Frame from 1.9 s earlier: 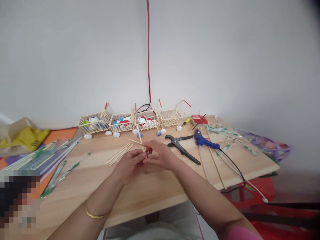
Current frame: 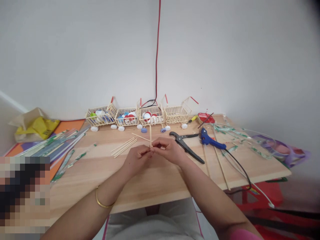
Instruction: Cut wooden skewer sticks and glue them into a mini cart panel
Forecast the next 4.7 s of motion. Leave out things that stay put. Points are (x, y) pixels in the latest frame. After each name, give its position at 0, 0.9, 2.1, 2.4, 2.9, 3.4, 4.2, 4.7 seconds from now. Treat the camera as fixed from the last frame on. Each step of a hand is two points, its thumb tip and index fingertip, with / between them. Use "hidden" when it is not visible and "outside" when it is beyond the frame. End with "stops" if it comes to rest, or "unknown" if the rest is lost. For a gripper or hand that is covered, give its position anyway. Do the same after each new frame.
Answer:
left hand: (153, 152)/(153, 158) (146, 147)/(148, 145) (153, 150)/(155, 154) (154, 152)/(155, 155) (152, 149)/(152, 150) (153, 150)/(153, 153) (152, 148)/(152, 150) (154, 151)/(153, 155)
right hand: (152, 149)/(151, 148) (154, 148)/(154, 149) (152, 146)/(156, 149) (152, 147)/(153, 150) (149, 158)/(150, 140) (151, 154)/(152, 145) (153, 151)/(159, 148) (153, 146)/(152, 146)

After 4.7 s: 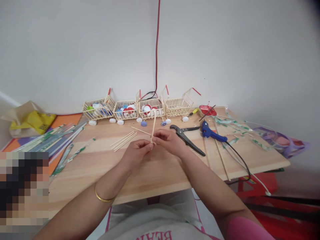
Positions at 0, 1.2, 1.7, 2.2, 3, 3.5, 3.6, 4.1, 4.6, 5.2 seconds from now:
wooden skewer sticks: (153, 130) (156, 131) (153, 131) (147, 131) (148, 133) (146, 136) (146, 136) (147, 136) (153, 134) (152, 133)
left hand: (155, 145)/(154, 149) (157, 149)/(153, 142) (155, 147)/(150, 142) (152, 144)/(151, 135) (154, 146)/(154, 143) (152, 144)/(153, 139) (152, 145)/(153, 139) (153, 145)/(155, 141) (153, 146)/(156, 146) (155, 148)/(156, 150)
right hand: (153, 139)/(152, 140) (154, 139)/(157, 142) (151, 142)/(153, 145) (151, 153)/(151, 137) (152, 153)/(150, 141) (153, 151)/(147, 137) (153, 151)/(147, 139) (153, 152)/(148, 139) (153, 144)/(153, 144) (153, 144)/(155, 145)

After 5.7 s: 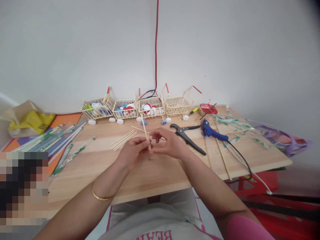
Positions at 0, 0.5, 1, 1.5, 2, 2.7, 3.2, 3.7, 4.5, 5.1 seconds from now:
wooden skewer sticks: (146, 135) (147, 135) (148, 135) (148, 135) (148, 136) (146, 136) (154, 132) (149, 130) (147, 130) (157, 138)
black cutting pliers: (186, 135) (186, 135) (186, 135) (186, 135) (186, 135) (186, 135) (186, 135) (186, 135) (179, 133) (174, 150)
left hand: (152, 142)/(152, 143) (153, 144)/(152, 144) (153, 144)/(155, 144) (153, 144)/(154, 143) (154, 145)/(153, 145) (152, 142)/(153, 141) (155, 144)/(157, 145) (151, 141)/(152, 143) (151, 141)/(151, 144) (157, 155)/(159, 156)
right hand: (150, 151)/(150, 137) (151, 154)/(150, 143) (150, 155)/(152, 144) (151, 153)/(151, 142) (150, 156)/(151, 144) (152, 152)/(148, 139) (152, 142)/(153, 144) (161, 137)/(159, 129) (188, 142)/(180, 127) (186, 161)/(174, 146)

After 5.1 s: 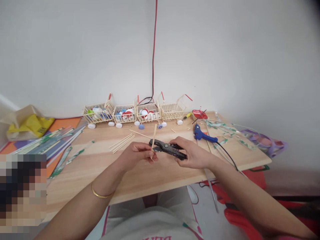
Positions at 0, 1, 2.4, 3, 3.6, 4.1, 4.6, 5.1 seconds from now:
wooden skewer sticks: (154, 139) (158, 143) (150, 138) (150, 139) (148, 151) (139, 141) (141, 141) (143, 143)
black cutting pliers: (169, 149) (168, 154) (157, 146) (157, 147) (158, 149) (172, 138) (177, 143) (178, 140)
left hand: (155, 153)/(156, 155) (155, 158)/(158, 159) (151, 146)/(149, 149) (151, 148)/(149, 149) (152, 150)/(150, 151) (143, 139)/(142, 139) (145, 141)/(142, 135) (146, 142)/(145, 138)
right hand: (181, 160)/(169, 146) (179, 160)/(169, 151) (158, 153)/(163, 156) (159, 156)/(158, 157) (161, 157)/(166, 162) (172, 146)/(181, 144) (172, 146)/(181, 133) (148, 151)/(144, 135)

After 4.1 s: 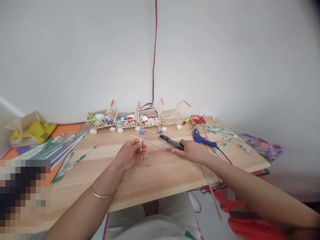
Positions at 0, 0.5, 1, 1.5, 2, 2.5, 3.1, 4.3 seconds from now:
black cutting pliers: (173, 143) (178, 148) (177, 145) stops
left hand: (144, 144)/(143, 144) (146, 146)/(143, 140) (147, 146)/(146, 142) (145, 143)/(147, 142) (146, 143)/(148, 143) (144, 142)/(147, 143) (148, 145)/(150, 146) (139, 139)/(141, 139)
right hand: (172, 150)/(181, 148) (172, 150)/(180, 138) (149, 156)/(145, 140) (142, 154)/(139, 141) (141, 151)/(139, 139) (142, 155)/(138, 140) (143, 159)/(140, 144) (145, 153)/(142, 141)

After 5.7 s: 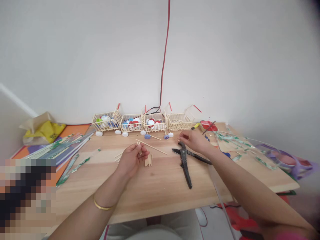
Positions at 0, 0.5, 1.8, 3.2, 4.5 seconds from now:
mini stick cart with red and white caps: (155, 123) (155, 123) hidden (124, 140) hidden
empty mini stick cart: (180, 122) (180, 122) (183, 119) (157, 121) (159, 123)
right hand: (180, 137)/(182, 140) (181, 127)/(181, 129) (190, 123)/(190, 124) (163, 126)/(164, 126) unknown

